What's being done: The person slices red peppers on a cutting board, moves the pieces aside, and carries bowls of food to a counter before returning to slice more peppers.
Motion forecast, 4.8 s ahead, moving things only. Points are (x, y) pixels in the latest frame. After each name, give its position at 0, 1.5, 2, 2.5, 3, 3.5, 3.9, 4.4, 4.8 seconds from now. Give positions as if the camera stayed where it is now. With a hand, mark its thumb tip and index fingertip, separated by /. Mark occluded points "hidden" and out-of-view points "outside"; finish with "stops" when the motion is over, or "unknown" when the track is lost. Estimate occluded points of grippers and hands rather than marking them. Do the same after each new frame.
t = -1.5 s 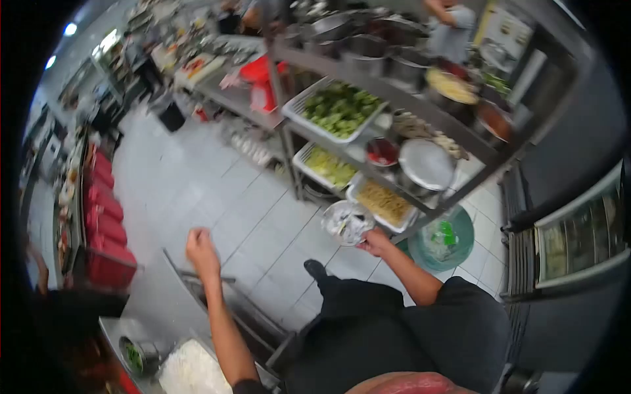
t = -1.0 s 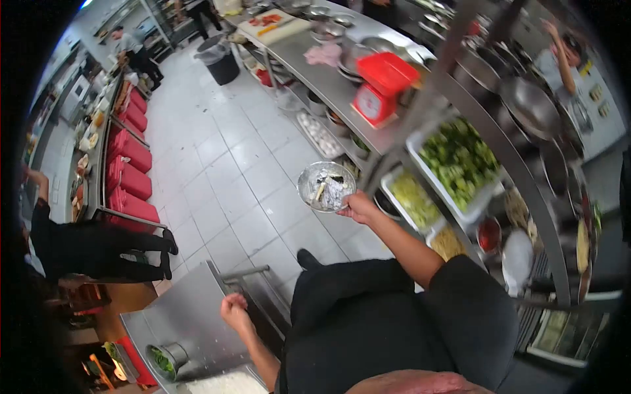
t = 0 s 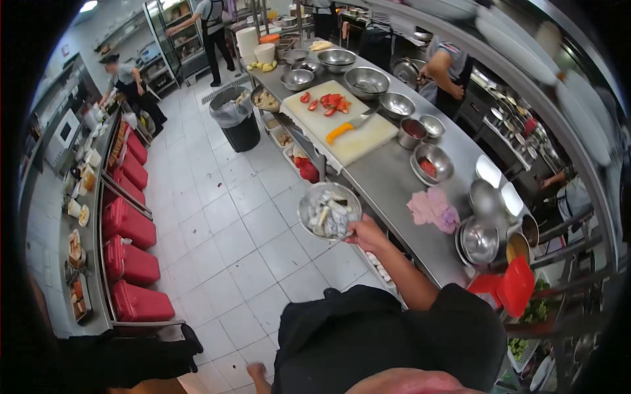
steel bowl of floured food: (329, 211) (319, 41) (316, 48) stops
orange-handled knife: (353, 123) (353, 123) (353, 123) (353, 123) (353, 123) (356, 121) (370, 135) (376, 136) (361, 144)
left hand: (256, 348)/(256, 349) (199, 193)/(200, 195) (206, 114)/(207, 116) (237, 104)/(240, 106) (256, 90)/(258, 91) (293, 93)/(299, 89) (304, 93)/(308, 93) (313, 96)/(315, 95) (300, 101)/(305, 99)
right hand: (348, 229)/(345, 215) (321, 45)/(323, 47) (320, 48)/(325, 52) (283, 36)/(280, 37) (289, 123)/(293, 122) (319, 106)/(326, 105) (334, 126)/(341, 123) (344, 128)/(349, 123) (325, 130)/(339, 130)

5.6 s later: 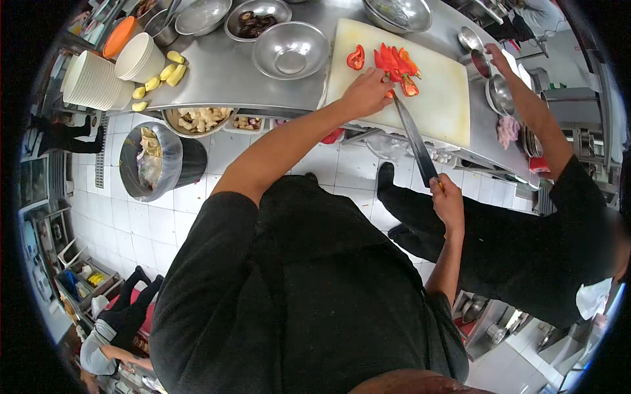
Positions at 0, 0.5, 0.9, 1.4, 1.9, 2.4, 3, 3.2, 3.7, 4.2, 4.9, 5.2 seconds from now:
orange-handled knife: (421, 156) (421, 160) (419, 164) (406, 168) (396, 172) (392, 170) (389, 168) (390, 167) (394, 153) (446, 87) (445, 94) (442, 88)
red pepper half: (389, 94) (388, 98) (387, 99) (383, 98) (380, 96) (380, 96) (379, 89) (379, 90) (367, 81) (367, 81) (367, 81) (368, 70)
left hand: (389, 101)/(392, 87) (382, 105)/(387, 95) (379, 107)/(388, 96) (375, 108)/(387, 96) (371, 104)/(386, 95) (372, 102)/(387, 96) (372, 100)/(375, 97) (370, 85)/(373, 79) (281, 108)/(281, 105) (173, 146)/(174, 144) (281, 96)/(283, 76) (370, 93)/(375, 83)
right hand: (432, 181)/(436, 186) (434, 184)/(437, 187) (430, 186)/(431, 195) (415, 185)/(415, 193) (405, 183)/(403, 191) (401, 181)/(398, 188) (400, 181)/(396, 190) (399, 182)/(395, 191) (410, 172)/(405, 181) (438, 106)/(444, 100) (435, 98)/(435, 92) (431, 102)/(435, 96)

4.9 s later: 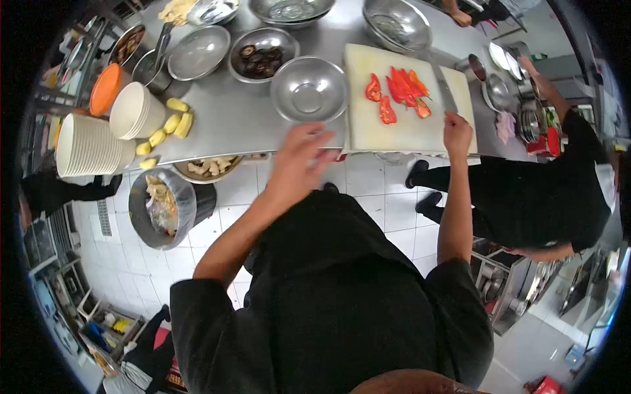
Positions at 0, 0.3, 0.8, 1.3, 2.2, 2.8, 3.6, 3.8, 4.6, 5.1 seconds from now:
orange-handled knife: (450, 105) (452, 102) (452, 104) (459, 133) (461, 176) (460, 171) (444, 178) (443, 177) (455, 165) (451, 140)
red pepper half: (387, 111) (387, 101) (387, 83) (381, 87) stops
left hand: (325, 153)/(324, 133) (394, 127)/(397, 116) (404, 114)/(407, 106) (426, 119)/(430, 115) (422, 116)/(424, 112) (420, 117)/(426, 112) (419, 122)/(426, 118) (421, 120)/(423, 118) (359, 108)/(356, 107) (161, 211)/(160, 215)
right hand: (449, 120)/(448, 113) (444, 122)/(446, 115) (453, 132)/(460, 122) (460, 149)/(462, 141) (470, 190)/(471, 195) (468, 182)/(472, 189) (451, 184)/(449, 193) (450, 185)/(448, 193) (460, 188)/(461, 197) (454, 162)/(457, 151)

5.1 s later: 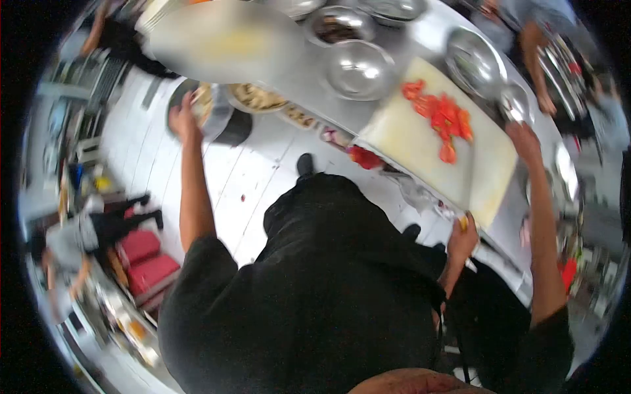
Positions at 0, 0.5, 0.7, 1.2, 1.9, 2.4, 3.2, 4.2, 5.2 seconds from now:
orange-handled knife: (467, 197) (467, 203) (466, 212) (474, 190) (441, 221) (441, 218) (434, 214) (424, 216) (420, 210)
red pepper half: (448, 152) (452, 143) (450, 143) (444, 120) (433, 88) stops
left hand: (188, 96)/(187, 100) (454, 173)/(458, 165) (449, 170)/(452, 167) (430, 118)/(435, 113) (426, 147)/(435, 140) (423, 144)/(433, 132) (418, 140)/(432, 129) (412, 141)/(422, 148) (421, 142)/(421, 133)
right hand: (458, 220)/(468, 212) (450, 224)/(465, 216) (451, 228)/(464, 221) (461, 209)/(473, 203) (439, 248)/(439, 252) (443, 240)/(444, 247) (437, 229)/(433, 239) (428, 227)/(422, 236) (422, 225)/(416, 234)

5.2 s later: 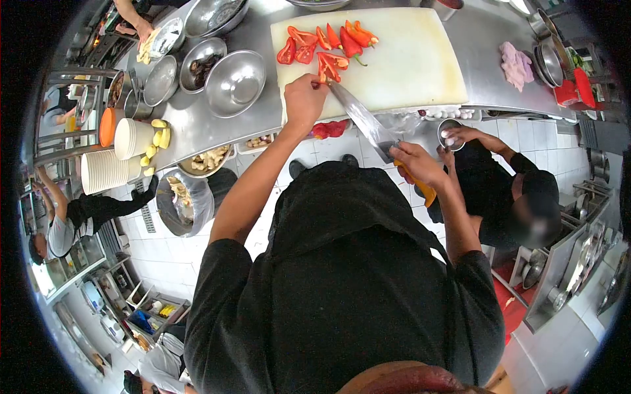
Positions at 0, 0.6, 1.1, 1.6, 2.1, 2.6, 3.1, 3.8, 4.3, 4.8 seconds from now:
orange-handled knife: (380, 139) (372, 135) (355, 122) (355, 122) (380, 137) (414, 143) (410, 145) (413, 142) (402, 143) (399, 149)
red pepper half: (326, 70) (298, 66) stops
red pepper half: (335, 61) (335, 61) (335, 61) (335, 61) (335, 61) (344, 71) (345, 81) stops
pepper core with seeds: (322, 78) (301, 80) (210, 138) hidden hidden hidden hidden hidden hidden hidden
left hand: (325, 86)/(319, 78) (299, 89)/(299, 85) (211, 151)/(212, 145) (159, 219)/(153, 215) (310, 96)/(310, 81) (334, 81)/(342, 74) (345, 92)/(345, 73) (347, 94)/(351, 76) stops
right hand: (392, 149)/(395, 162) (385, 148)/(389, 161) (369, 131)/(372, 142) (371, 135)/(378, 146) (397, 154)/(404, 166) (427, 164)/(433, 170) (425, 161)/(433, 165) (428, 156)/(436, 162) (417, 154)/(421, 168) (410, 159)/(413, 170)

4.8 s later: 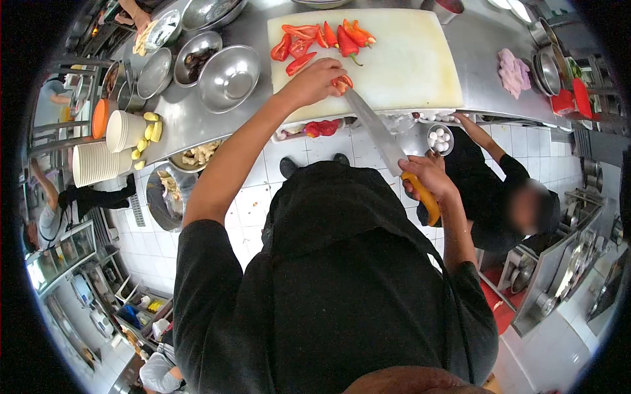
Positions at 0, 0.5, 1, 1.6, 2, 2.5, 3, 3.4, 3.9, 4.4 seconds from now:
orange-handled knife: (390, 151) (383, 144) (364, 116) (396, 115) (394, 133) (402, 143) (398, 145) (397, 143) (383, 144) (379, 146)
red pepper half: (342, 83) (336, 71) (305, 54) (308, 53) (308, 53) (308, 53) (308, 53) (308, 53) hidden hidden
red pepper half: (320, 37) (320, 37) (320, 37) (320, 37) (329, 54) (340, 78) stops
left hand: (337, 94)/(346, 75) (335, 93)/(339, 86) (203, 136)/(203, 134) (255, 78)/(249, 61) (320, 43)/(324, 38) (341, 89)/(345, 70) (334, 86)/(344, 67) (335, 88)/(344, 68) (331, 88)/(341, 67) (331, 84)/(338, 66)
right hand: (402, 161)/(404, 173) (396, 154)/(397, 164) (376, 127)/(379, 138) (407, 132)/(408, 143) (405, 151)/(406, 165) (417, 160)/(421, 171) (414, 161)/(419, 176) (410, 158)/(417, 172) (393, 155)/(395, 169) (389, 155)/(390, 166)

